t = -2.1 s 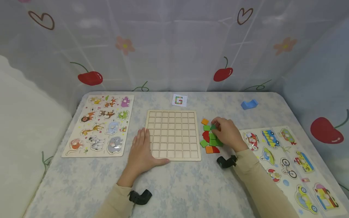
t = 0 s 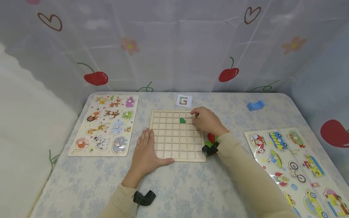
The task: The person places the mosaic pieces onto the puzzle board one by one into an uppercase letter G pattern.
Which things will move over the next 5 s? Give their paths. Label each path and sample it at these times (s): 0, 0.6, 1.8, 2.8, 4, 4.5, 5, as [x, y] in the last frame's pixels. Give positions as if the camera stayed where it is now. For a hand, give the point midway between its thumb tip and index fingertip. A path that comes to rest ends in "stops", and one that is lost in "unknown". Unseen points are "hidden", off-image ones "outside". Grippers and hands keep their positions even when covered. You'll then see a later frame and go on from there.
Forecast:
orange square tile: [210, 122] [210, 123] [176, 118] stops
light green square tile: [212, 129] [212, 129] [212, 129] [212, 129] [192, 119] [171, 119] [169, 119]
right hand: [193, 119] [209, 124] [176, 119] [209, 123] [194, 118] [172, 119] [170, 120]

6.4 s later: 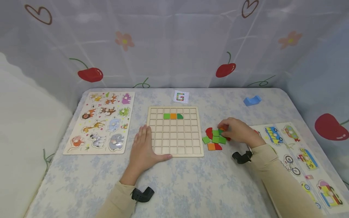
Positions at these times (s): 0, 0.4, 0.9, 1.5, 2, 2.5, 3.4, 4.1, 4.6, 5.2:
dark green quarter-circle tile: [221, 131] [221, 131] [219, 125] [185, 113] [161, 115] stops
light green square tile: [216, 133] [216, 133] [216, 133] [216, 133] [216, 133] [216, 133] hidden [216, 133] [211, 126] [171, 119]
right hand: [221, 131] [221, 133] [219, 127] [185, 115] [162, 116] [160, 116] [188, 120] [215, 134] [210, 128] [171, 120]

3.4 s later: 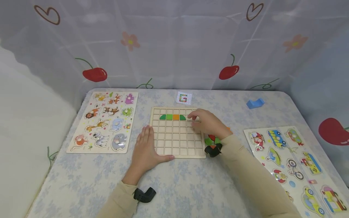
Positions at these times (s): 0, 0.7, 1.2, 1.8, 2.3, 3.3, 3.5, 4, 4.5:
light green square tile: hidden [219, 135] [213, 128] [173, 119] [162, 120] stops
right hand: [191, 122] [218, 135] [213, 129] [174, 121] [162, 122] [175, 121] [189, 121] [221, 127] [227, 131]

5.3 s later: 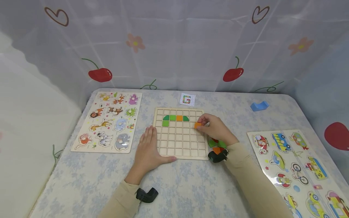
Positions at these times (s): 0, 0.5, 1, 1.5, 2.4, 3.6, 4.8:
orange square tile: [198, 125] [174, 125] [165, 129] stops
light green square tile: [212, 143] [212, 143] [212, 143] [212, 143] [212, 143] [208, 134] [164, 136]
right hand: [199, 125] [175, 126] [167, 129] [167, 132] [210, 139] [208, 135] [166, 137]

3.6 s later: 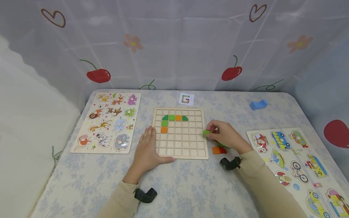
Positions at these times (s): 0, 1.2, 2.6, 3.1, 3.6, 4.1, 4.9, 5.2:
light green square tile: [207, 133] [163, 136] stops
red quarter-circle tile: [213, 133] [213, 133] [215, 131] [214, 128] [179, 135] [163, 141] stops
right hand: [207, 134] [165, 137] [216, 134] [213, 130] [180, 137] [164, 144] [166, 146] [175, 144]

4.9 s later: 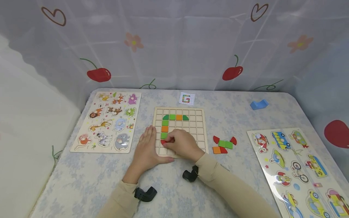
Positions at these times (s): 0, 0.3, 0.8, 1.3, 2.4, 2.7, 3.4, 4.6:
light green square tile: [222, 144] [222, 144] [222, 143] [223, 143] [191, 139] [175, 142] [170, 144] [171, 144]
right hand: [167, 146] [176, 144] [209, 139] [224, 144] [192, 138] [176, 141] [173, 144] [217, 152]

